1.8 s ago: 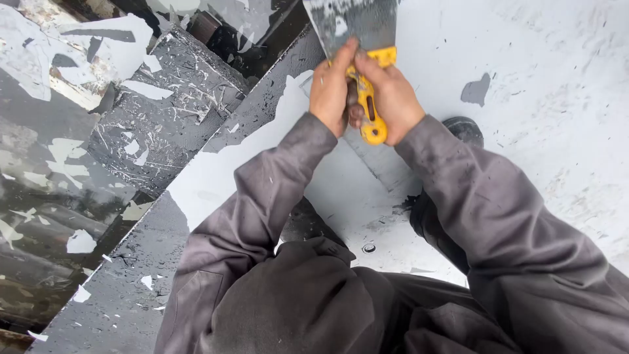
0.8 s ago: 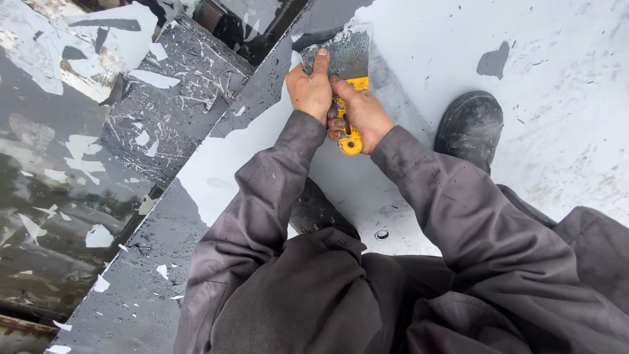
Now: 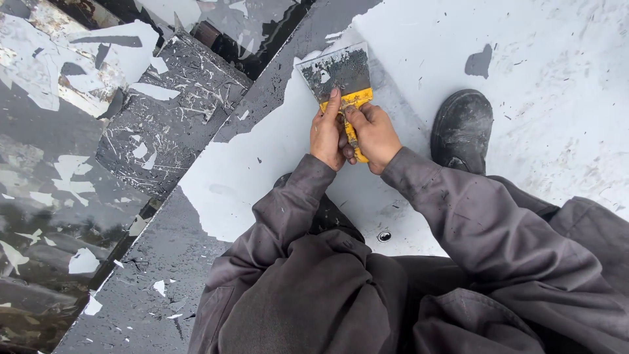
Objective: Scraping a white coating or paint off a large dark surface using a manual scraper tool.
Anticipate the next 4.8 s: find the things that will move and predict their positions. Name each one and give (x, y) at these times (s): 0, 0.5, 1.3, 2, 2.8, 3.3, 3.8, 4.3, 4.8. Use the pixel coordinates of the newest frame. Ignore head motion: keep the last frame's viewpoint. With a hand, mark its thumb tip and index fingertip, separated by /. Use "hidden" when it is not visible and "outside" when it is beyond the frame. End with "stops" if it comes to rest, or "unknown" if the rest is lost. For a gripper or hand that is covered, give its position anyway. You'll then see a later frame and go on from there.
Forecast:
yellow-handled metal scraper: (345, 98) (304, 3) (311, 131) (310, 132) (280, 147) (264, 68) (271, 149) (225, 147) (262, 148)
left hand: (331, 90)/(347, 96) outside/(314, 14) (290, 125)/(305, 123) (291, 120)/(302, 124) (262, 148)/(272, 160) (247, 110)/(275, 103) (253, 153)/(262, 152) (209, 142)/(219, 141) (241, 154)/(260, 151)
right hand: (352, 109)/(346, 118) (309, 12)/(309, 30) (314, 144)/(317, 152) (311, 143)/(314, 152) (276, 152)/(276, 163) (267, 78)/(272, 86) (271, 162)/(276, 167) (221, 159)/(226, 168) (261, 154)/(270, 160)

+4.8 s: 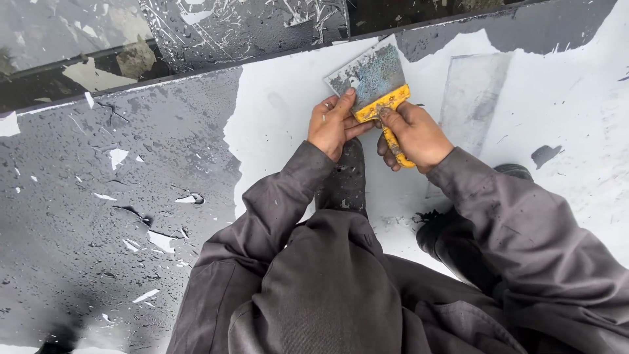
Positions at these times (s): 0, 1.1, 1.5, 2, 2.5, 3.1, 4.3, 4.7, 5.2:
yellow-handled metal scraper: (378, 101) (427, 51) (374, 28) (374, 43) (367, 70) (294, 82) hidden (340, 85) (354, 80)
left hand: (350, 91)/(357, 101) (321, 14)/(314, 27) (199, 85)/(183, 75) (230, 105)/(237, 102) (245, 107)/(254, 105) (252, 115)/(268, 120) (306, 78)/(301, 82) (305, 66)/(310, 69) (368, 54)/(361, 65)
right hand: (387, 107)/(380, 118) (432, 68)/(429, 73) (406, 17)/(371, 13) (399, 46)/(362, 40) (378, 85)/(350, 64) (315, 103)/(290, 78) unknown

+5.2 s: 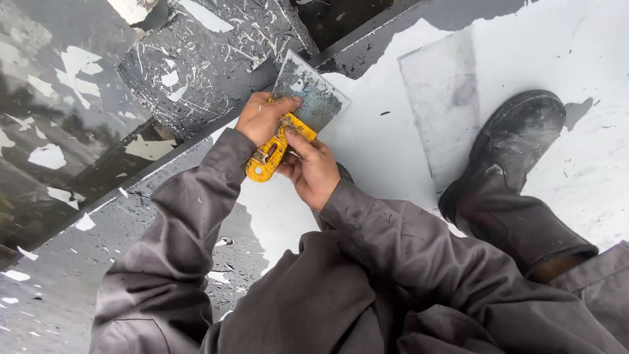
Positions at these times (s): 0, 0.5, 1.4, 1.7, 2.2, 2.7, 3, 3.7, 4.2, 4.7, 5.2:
yellow-handled metal scraper: (297, 124) (392, 123) (382, 123) (360, 91) (383, 131) (404, 73) (376, 107) (336, 128) (344, 132) (325, 132) (320, 143)
left hand: (302, 95)/(304, 104) (388, 110)/(389, 118) (356, 96)/(361, 103) (349, 52)/(348, 61) (263, 127)/(249, 113) (250, 132)/(233, 117) (310, 132)/(323, 123) (317, 101)/(326, 109) (323, 105)/(332, 117) (309, 97)/(320, 110) (310, 98)/(312, 113)
right hand: (299, 126)/(288, 121) (397, 138)/(393, 128) (381, 128)/(376, 137) (363, 91)/(353, 103) (381, 142)/(378, 139) (405, 85)/(399, 91) (378, 112)/(370, 116) (332, 125)/(325, 137) (350, 133)/(338, 143) (321, 135)/(309, 145) (317, 140)/(306, 153)

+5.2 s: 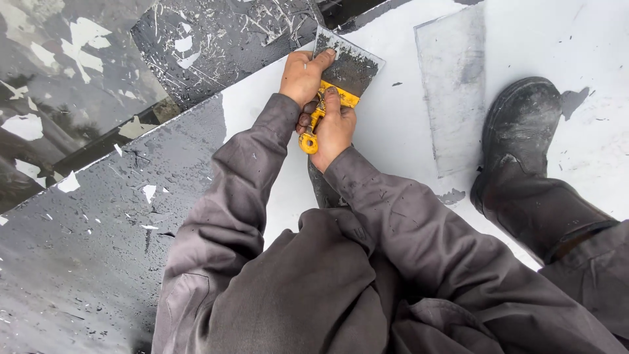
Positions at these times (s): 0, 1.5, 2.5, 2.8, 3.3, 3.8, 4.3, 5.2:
yellow-handled metal scraper: (334, 92) (375, 85) outside (384, 70) (402, 74) (409, 18) (416, 72) (380, 66)
left hand: (329, 45)/(328, 65) (349, 57)/(360, 69) outside (360, 57)/(368, 63) (384, 52)/(392, 60) (381, 2)/(383, 26) (391, 65)/(418, 75) (348, 62)/(375, 68)
right hand: (333, 84)/(321, 97) (378, 85)/(367, 99) outside/(358, 14) (395, 69)/(388, 79) (408, 73)/(401, 82) (409, 24)/(400, 38) (424, 67)/(422, 79) (382, 64)/(383, 78)

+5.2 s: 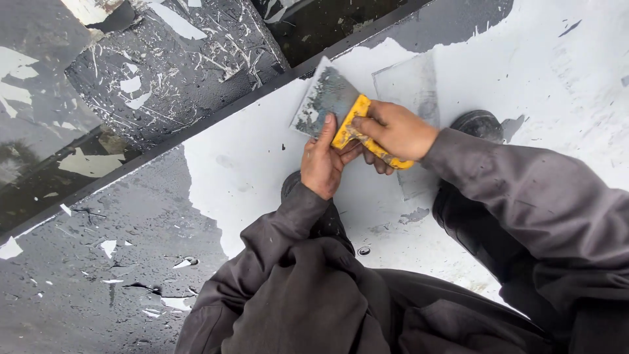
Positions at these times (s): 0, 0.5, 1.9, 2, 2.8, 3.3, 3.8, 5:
yellow-handled metal scraper: (350, 120) (380, 95) (405, 111) (408, 111) (363, 94) (373, 107) (383, 108) (368, 126)
left hand: (318, 116)/(345, 117) (354, 89)/(383, 95) (374, 100)/(365, 106) (369, 97)/(369, 91) (321, 85)/(321, 80) (333, 96)/(332, 91) (343, 99)/(343, 95) (330, 120)/(331, 116)
right hand: (353, 122)/(354, 131) (382, 89)/(390, 108) (411, 100)/(395, 83) (405, 94)/(392, 81) (351, 71)/(343, 66) (363, 83)/(353, 80) (373, 84)/(365, 80) (356, 104)/(351, 99)

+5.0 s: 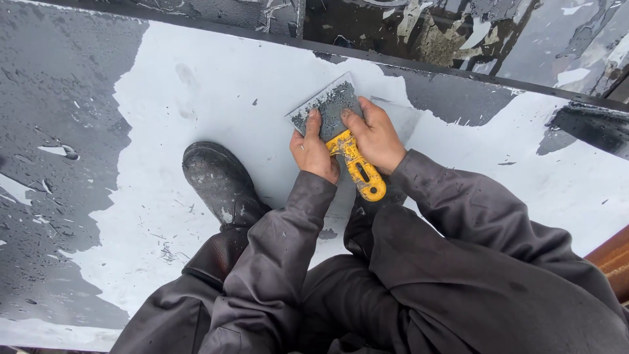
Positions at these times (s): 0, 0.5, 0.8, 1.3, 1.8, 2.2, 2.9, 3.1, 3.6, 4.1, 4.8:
yellow-handled metal scraper: (343, 139) (337, 95) (351, 132) (344, 120) (350, 129) (339, 112) (365, 134) (323, 114) (336, 122) (317, 133) (323, 136)
left hand: (315, 111)/(317, 108) (305, 77)/(306, 71) (321, 104)/(322, 101) (314, 97)/(316, 92) (320, 101)/(322, 98) (307, 85)/(312, 84) (334, 124)/(334, 118) (292, 96)/(295, 89) (303, 99)/(306, 93) (289, 99)/(290, 95) (284, 103)/(297, 98)
right hand: (347, 113)/(344, 106) (339, 74)/(332, 70) (352, 103)/(348, 97) (346, 94)/(344, 92) (351, 98)/(349, 95) (340, 90)/(338, 87) (358, 106)/(358, 105) (318, 85)/(320, 81) (329, 90)/(330, 89) (322, 104)/(319, 106) (325, 108)/(321, 102)

